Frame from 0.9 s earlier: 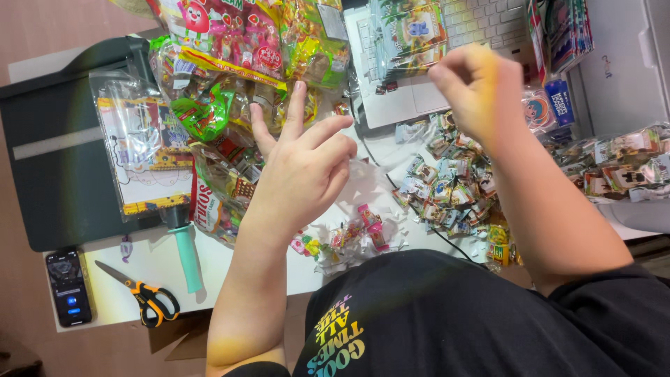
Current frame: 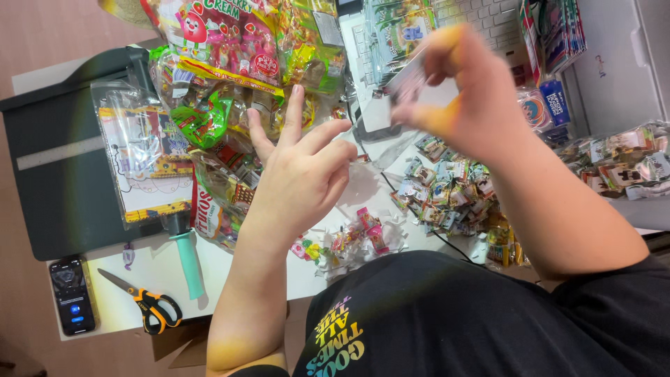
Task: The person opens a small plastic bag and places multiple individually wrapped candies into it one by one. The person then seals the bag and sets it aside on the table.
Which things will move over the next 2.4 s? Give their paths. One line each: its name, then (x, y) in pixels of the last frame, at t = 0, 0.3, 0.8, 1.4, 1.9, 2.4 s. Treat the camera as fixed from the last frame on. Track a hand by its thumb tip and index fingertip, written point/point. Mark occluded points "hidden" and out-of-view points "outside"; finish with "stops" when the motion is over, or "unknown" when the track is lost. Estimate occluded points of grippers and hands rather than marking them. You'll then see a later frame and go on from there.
small clear plastic bag: (377, 138) (377, 136) (377, 135) (372, 133) (348, 126) (358, 146)
small wrapped candy: (408, 82) (415, 87) (424, 95) (429, 135) hidden hidden
left hand: (344, 159)/(348, 161) (342, 160)/(345, 162) (341, 157)/(344, 161) (336, 158)/(342, 159) (342, 157)/(354, 155) (360, 172)/(363, 175)
right hand: (396, 114)/(424, 67) (434, 91)/(434, 93) (434, 85)/(434, 94) (428, 124)/(443, 123) (411, 121)/(426, 128) (380, 145)/(381, 144)

